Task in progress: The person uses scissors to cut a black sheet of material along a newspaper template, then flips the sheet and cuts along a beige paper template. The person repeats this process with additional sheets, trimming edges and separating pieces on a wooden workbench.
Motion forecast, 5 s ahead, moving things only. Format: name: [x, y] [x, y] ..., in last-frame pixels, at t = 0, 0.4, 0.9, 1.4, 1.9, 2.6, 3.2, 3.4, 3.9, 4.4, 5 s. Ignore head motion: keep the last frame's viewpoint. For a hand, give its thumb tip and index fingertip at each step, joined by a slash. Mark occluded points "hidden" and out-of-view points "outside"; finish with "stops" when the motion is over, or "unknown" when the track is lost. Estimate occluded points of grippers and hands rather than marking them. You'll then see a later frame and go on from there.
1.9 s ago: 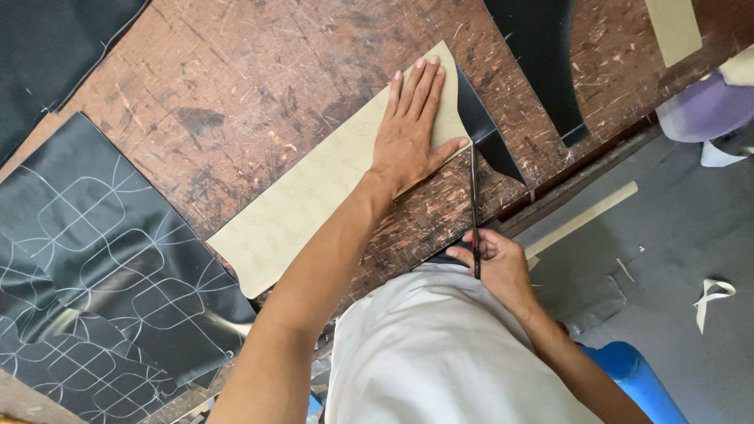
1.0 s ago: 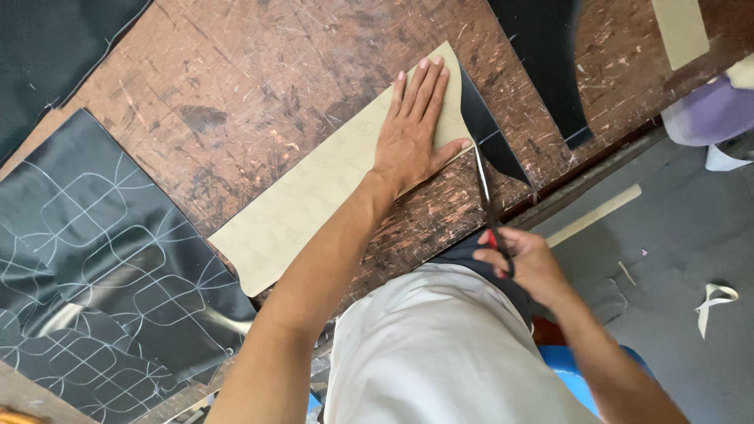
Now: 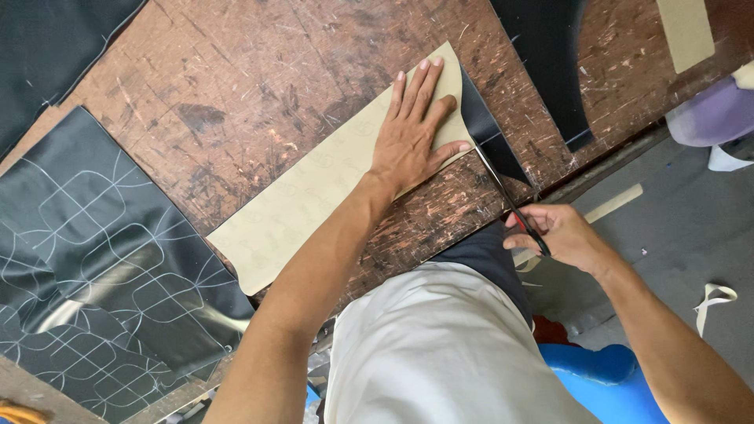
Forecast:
red and black handled scissors: [508, 200] [503, 198] [497, 195] [492, 192] [494, 191] [491, 191] [479, 196] [471, 197] [455, 193] [454, 189] [460, 184]
left hand: [473, 146]/[451, 105] [472, 147]/[450, 103] [472, 147]/[450, 103] [468, 138]/[451, 103] [452, 120]/[452, 103] [452, 121]/[451, 104] [452, 121]/[452, 102] [452, 121]/[452, 101] [450, 121]/[452, 101] [450, 121]/[453, 101] [449, 120]/[453, 78]
right hand: [510, 245]/[509, 228] [503, 241]/[503, 228] [491, 237]/[492, 222] [484, 235]/[485, 220] [487, 234]/[487, 218] [482, 232]/[482, 218] [465, 231]/[466, 218] [454, 229]/[456, 219] [433, 220]/[437, 214] [429, 212]/[436, 205] [436, 206]/[445, 199]

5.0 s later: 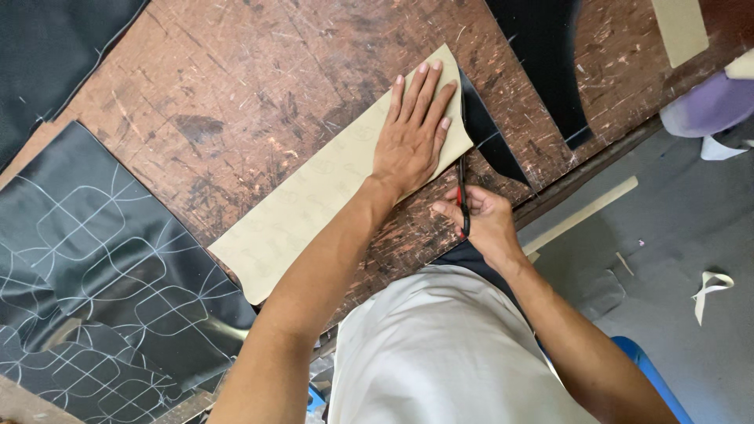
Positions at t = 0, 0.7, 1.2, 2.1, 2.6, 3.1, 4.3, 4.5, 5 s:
red and black handled scissors: [462, 185] [469, 174] [476, 165] [485, 148] [492, 141] [497, 134] [570, 210] [575, 172] [609, 10]
black leather sheet with beige back and curved edge: [337, 187] [337, 187] [338, 187] [339, 185] [339, 185] [338, 186] [335, 186] [337, 188] [354, 196]
left hand: [449, 122]/[451, 80] [449, 121]/[450, 78] [449, 121]/[447, 73] [448, 121]/[447, 73] [449, 120]/[448, 74] [447, 121]/[447, 74] [459, 122]/[446, 71] [443, 122]/[449, 76] [482, 175]/[464, 158]
right hand: [438, 208]/[446, 200] [448, 203]/[454, 193] [456, 196]/[461, 188] [469, 188]/[475, 177] [477, 183]/[482, 172] [482, 176]/[486, 168] [533, 233]/[543, 222] [548, 204]/[569, 182] [590, 67]/[615, 7]

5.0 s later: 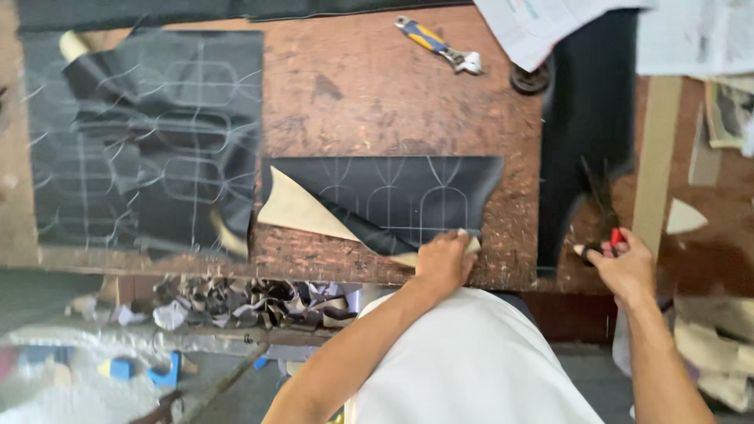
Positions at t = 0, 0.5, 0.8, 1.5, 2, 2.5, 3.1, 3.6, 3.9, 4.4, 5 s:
black leather sheet with beige back and curved edge: [379, 206] [373, 215] [377, 219] [384, 219] [510, 210] [449, 257] [353, 331] [593, 269] [487, 223] [312, 147] [344, 157]
black leather sheet with white oval markings: [188, 141] [188, 141] [188, 141] [188, 141] [198, 135] outside [27, 208] [358, 156] [321, 164] [249, 137] [249, 137]
left hand: [470, 255]/[466, 237] [427, 229]/[423, 219] [364, 210]/[352, 194] [255, 208]/[220, 181] [229, 181]/[225, 175] outside outside [352, 218]/[345, 194] [334, 223]/[311, 187] [238, 197]/[239, 181] [242, 185]/[243, 186]
right hand: [578, 244]/[613, 222] [592, 227]/[618, 210] [536, 235]/[541, 216] [458, 237]/[464, 236] [629, 210]/[628, 222] unknown

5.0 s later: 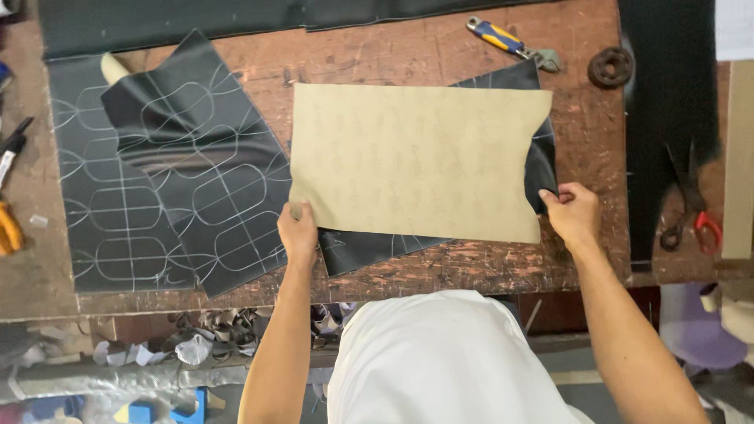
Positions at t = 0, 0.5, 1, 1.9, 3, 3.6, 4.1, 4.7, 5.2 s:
black leather sheet with beige back and curved edge: [415, 161] [443, 206] [439, 210] [441, 200] [439, 199] stops
creased black leather sheet with white oval markings: [203, 163] [203, 163] [203, 163] [186, 148] stops
left hand: [306, 199]/[303, 201] [338, 259]/[334, 256] [327, 232]/[324, 232] [269, 208]/[253, 200] [321, 204]/[313, 198] [318, 196]/[315, 193] [320, 193]/[316, 195] [314, 187]/[314, 192] [314, 186]/[314, 191]
right hand: [538, 186]/[555, 182] [580, 246]/[593, 244] [537, 222]/[546, 220] [551, 196]/[557, 195] stops

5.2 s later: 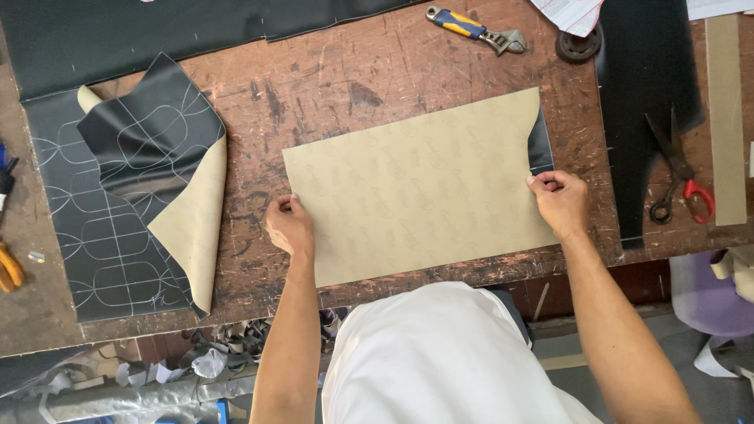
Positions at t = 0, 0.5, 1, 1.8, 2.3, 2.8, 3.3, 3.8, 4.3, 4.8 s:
red and black handled scissors: [679, 167] [679, 167] [679, 167] [679, 167] [679, 167] [679, 167] [679, 167] [679, 173] [679, 174] [693, 192]
black leather sheet with beige back and curved edge: [418, 188] [418, 187] [417, 190] [421, 190] [420, 189] [427, 185] [442, 175] stops
left hand: [293, 194]/[294, 199] [292, 193]/[293, 197] [293, 191]/[291, 197] [293, 190]/[289, 195] [291, 192]/[289, 194] [294, 189]/[291, 194] [437, 213]/[439, 206] [557, 238]/[548, 214] [557, 232]/[549, 212] [544, 223]/[539, 198]
right hand: [528, 177]/[535, 178] [528, 176]/[534, 178] [533, 184]/[534, 182] [524, 179]/[533, 179] [521, 178]/[529, 177] [527, 181]/[534, 180] [659, 211]/[667, 203] [664, 226]/[691, 202] [667, 219]/[686, 186] [684, 240]/[707, 207]

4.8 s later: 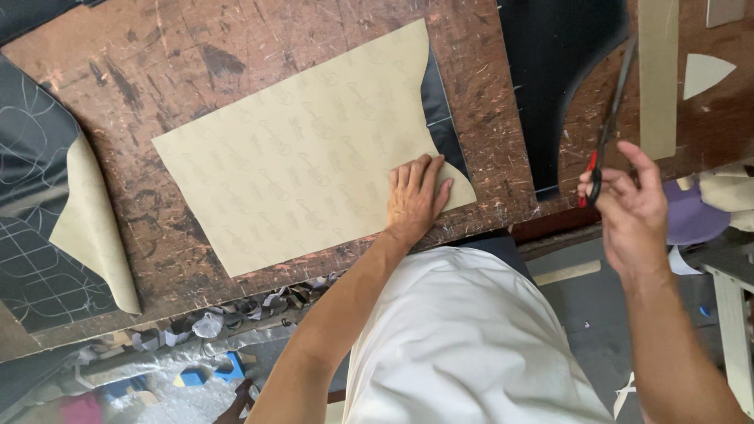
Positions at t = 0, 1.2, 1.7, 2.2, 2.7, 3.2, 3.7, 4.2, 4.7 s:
red and black handled scissors: [607, 130] [489, 238] [489, 237] [494, 235] [498, 234] [498, 233] [499, 225] [505, 219] [506, 210]
right hand: [590, 190]/[621, 146] [485, 297]/[488, 277] [481, 286]/[488, 270] [488, 284]/[496, 269] [496, 283]/[502, 267] [497, 282]/[502, 267] [502, 277]/[509, 260] [512, 265]/[514, 246] [518, 256]/[520, 237]

